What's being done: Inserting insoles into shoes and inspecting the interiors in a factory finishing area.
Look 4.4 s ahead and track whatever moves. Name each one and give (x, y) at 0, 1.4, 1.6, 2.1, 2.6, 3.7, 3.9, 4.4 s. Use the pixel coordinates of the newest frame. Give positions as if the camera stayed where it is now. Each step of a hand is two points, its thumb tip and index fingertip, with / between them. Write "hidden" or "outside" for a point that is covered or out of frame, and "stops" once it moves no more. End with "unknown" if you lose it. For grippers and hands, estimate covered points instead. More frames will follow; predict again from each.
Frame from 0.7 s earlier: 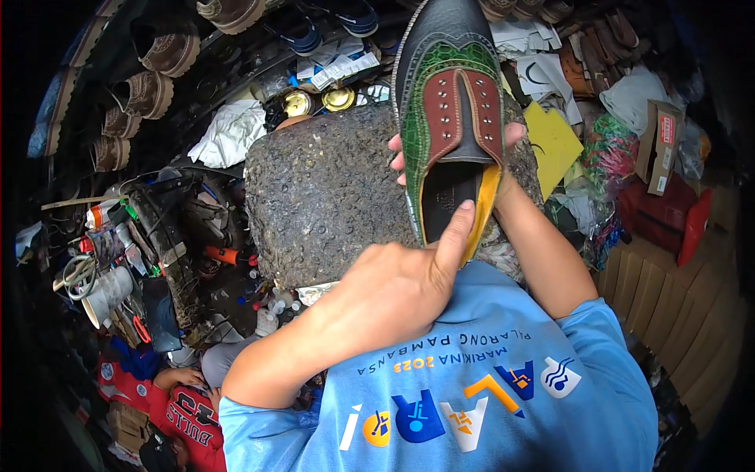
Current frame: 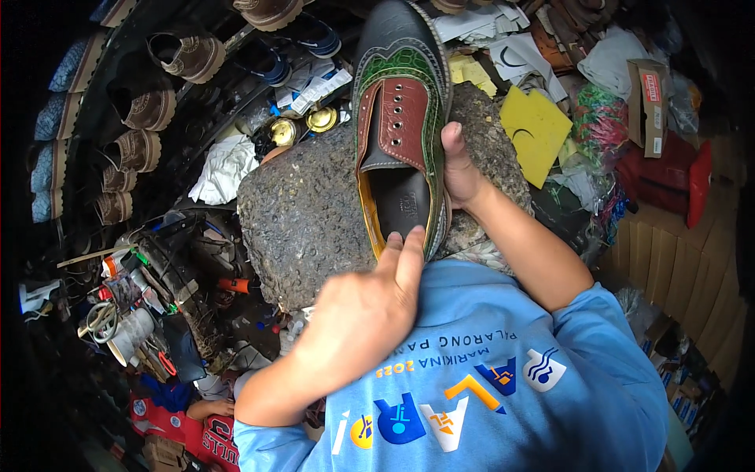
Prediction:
green, brown and black brogue shoe: (402, 127) (389, 136) (398, 135) (414, 132) (437, 130) (423, 133) (432, 131) (526, 138)
left hand: (392, 283)/(403, 227) (352, 293)/(353, 223) (327, 282)/(327, 204) (373, 303)/(364, 212) (400, 292)/(390, 192) (382, 292)/(385, 189) (330, 263)/(301, 196) (318, 250)/(318, 235)
right hand: (463, 127)/(382, 112) (425, 133)/(373, 130) (441, 129)/(379, 127) (475, 134)/(390, 115) (505, 131)/(391, 135) (501, 124)/(387, 122) (522, 125)/(389, 121) (602, 152)/(505, 103)

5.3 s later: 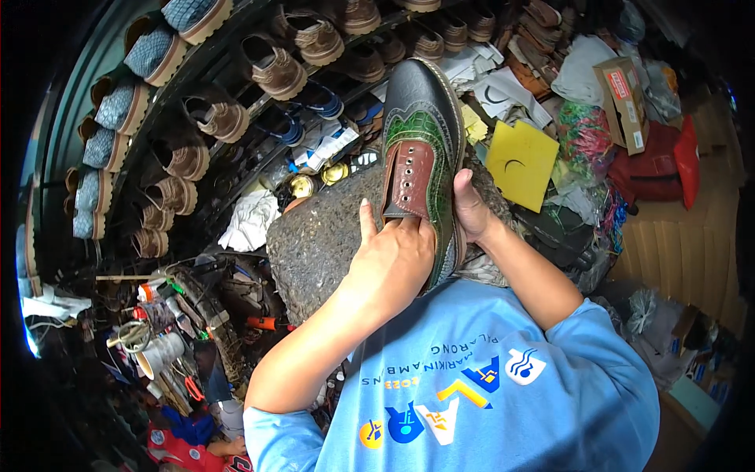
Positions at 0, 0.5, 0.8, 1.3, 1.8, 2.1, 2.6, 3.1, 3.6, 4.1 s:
green, brown and black brogue shoe: (421, 168) (421, 169) (414, 172) (405, 177) (501, 117) (545, 93) (513, 96) (497, 96) (469, 112) (504, 122)
left hand: (411, 249)/(414, 231) (415, 251)/(414, 232) (411, 258)/(406, 251) (397, 263)/(394, 258) (315, 268)/(322, 249) (377, 273)/(390, 256) (456, 293)/(462, 228) (424, 298)/(454, 242) (425, 308)/(435, 256) (351, 283)/(336, 255)
right hand: (467, 169)/(403, 159) (460, 175)/(403, 166) (447, 189)/(399, 168) (443, 192)/(390, 171) (573, 149)/(465, 95) (623, 153)/(504, 64) (615, 163)/(481, 61) (578, 136)/(468, 83) (550, 158)/(448, 103) (522, 100)/(435, 103)

